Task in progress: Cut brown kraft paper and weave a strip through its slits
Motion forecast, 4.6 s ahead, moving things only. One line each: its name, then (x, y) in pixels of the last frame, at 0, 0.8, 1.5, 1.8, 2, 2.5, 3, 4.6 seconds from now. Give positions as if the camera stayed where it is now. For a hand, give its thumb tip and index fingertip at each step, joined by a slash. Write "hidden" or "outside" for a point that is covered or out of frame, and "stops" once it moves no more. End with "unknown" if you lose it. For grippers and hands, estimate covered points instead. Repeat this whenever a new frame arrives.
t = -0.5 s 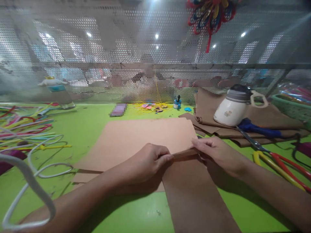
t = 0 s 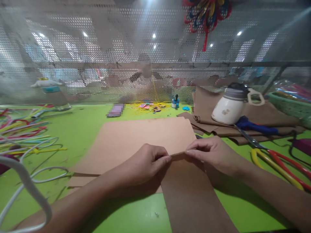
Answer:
brown kraft paper strip: (191, 192) (197, 195) (197, 224) (172, 199) (205, 212) (196, 209) (193, 205) (196, 206)
left hand: (171, 158)/(164, 173) (171, 157)/(170, 166) (178, 187)/(180, 187) (178, 173)/(180, 171) (175, 155)/(173, 160) (171, 158)/(172, 164) (168, 155)/(170, 157) (169, 158)/(173, 163)
right hand: (185, 154)/(185, 159) (190, 146)/(192, 155) (197, 197)/(180, 195) (196, 167)/(191, 170) (190, 170)/(190, 172) (178, 158)/(177, 159) (180, 155)/(180, 157) unknown

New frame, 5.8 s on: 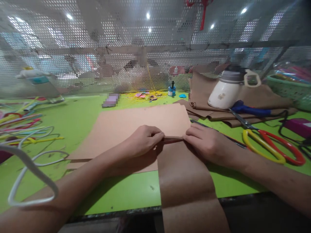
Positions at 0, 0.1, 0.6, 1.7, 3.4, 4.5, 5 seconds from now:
brown kraft paper strip: (186, 179) (184, 179) (182, 184) (184, 186) (192, 188) (188, 182) (185, 175)
left hand: (165, 135)/(161, 148) (167, 135)/(160, 148) (168, 140)/(164, 153) (170, 147)/(166, 155) (165, 141)/(166, 145) (164, 140)/(163, 144) (164, 140)/(163, 142)
right hand: (189, 142)/(187, 147) (189, 142)/(185, 145) (189, 139)/(181, 134) (184, 145)/(191, 150) (178, 153)/(180, 159) (174, 141)/(174, 143) (170, 140)/(172, 143)

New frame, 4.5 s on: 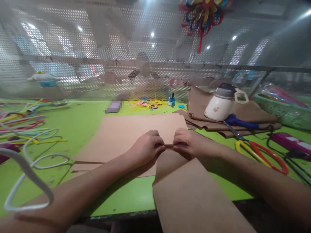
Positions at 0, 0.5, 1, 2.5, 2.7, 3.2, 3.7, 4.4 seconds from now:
brown kraft paper strip: (187, 188) (185, 181) (187, 178) (177, 173) (178, 175) (180, 180) (180, 185) (184, 181)
left hand: (165, 146)/(164, 150) (165, 146)/(164, 148) (161, 146)/(162, 150) (166, 138)/(158, 151) (167, 142)/(158, 155) (167, 146)/(163, 155) (167, 146)/(165, 156) (166, 147)/(161, 157)
right hand: (174, 147)/(175, 150) (171, 147)/(172, 150) (176, 146)/(176, 150) (185, 148)/(184, 152) (184, 147)/(183, 150) (184, 139)/(176, 135) (173, 144)/(178, 150) (176, 147)/(178, 152)

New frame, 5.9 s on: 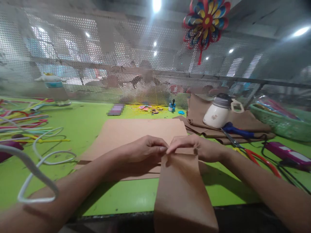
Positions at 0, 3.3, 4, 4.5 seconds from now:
brown kraft paper strip: (182, 189) (177, 177) (177, 178) (176, 181)
left hand: (172, 152)/(171, 156) (161, 149)/(161, 152) (156, 151)/(161, 153) (161, 149)/(159, 151)
right hand: (182, 159)/(169, 155) (169, 148)/(170, 153) (178, 149)/(179, 154) (168, 150)/(173, 151)

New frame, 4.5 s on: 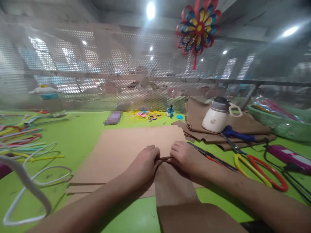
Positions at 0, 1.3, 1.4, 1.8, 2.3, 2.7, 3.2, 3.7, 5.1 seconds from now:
brown kraft paper strip: (178, 196) (177, 195) (177, 195) (178, 197) (177, 196) (181, 197) (179, 200) (181, 198) (190, 195)
left hand: (160, 160)/(158, 163) (160, 160)/(161, 166) (160, 160)/(160, 166) (161, 162)/(160, 169) (164, 154)/(159, 168) (168, 160)/(159, 171) (169, 163)/(167, 175) (169, 165)/(165, 174) (165, 157)/(159, 166)
right hand: (167, 160)/(173, 161) (180, 157)/(182, 161) (179, 158)/(182, 162) (181, 161)/(181, 164) (183, 162)/(182, 165) (181, 160)/(179, 164) (173, 163)/(172, 167) (173, 164)/(172, 163) (186, 137)/(182, 146)

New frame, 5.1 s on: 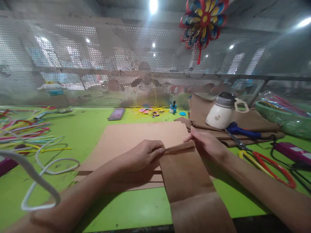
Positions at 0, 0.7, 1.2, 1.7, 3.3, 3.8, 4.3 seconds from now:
brown kraft paper strip: (191, 188) (192, 195) (183, 197) (182, 201) (182, 194) stops
left hand: (167, 151)/(161, 160) (169, 151)/(168, 154) (163, 152)/(163, 153) (163, 153)/(162, 154) (159, 161)/(163, 165) (161, 162)/(163, 167) (163, 149)/(158, 159)
right hand: (189, 132)/(185, 141) (184, 157)/(180, 160) (172, 152)/(173, 151) (176, 154)/(175, 153) (181, 153)/(180, 157) (182, 153)/(184, 157) (181, 155)/(185, 158)

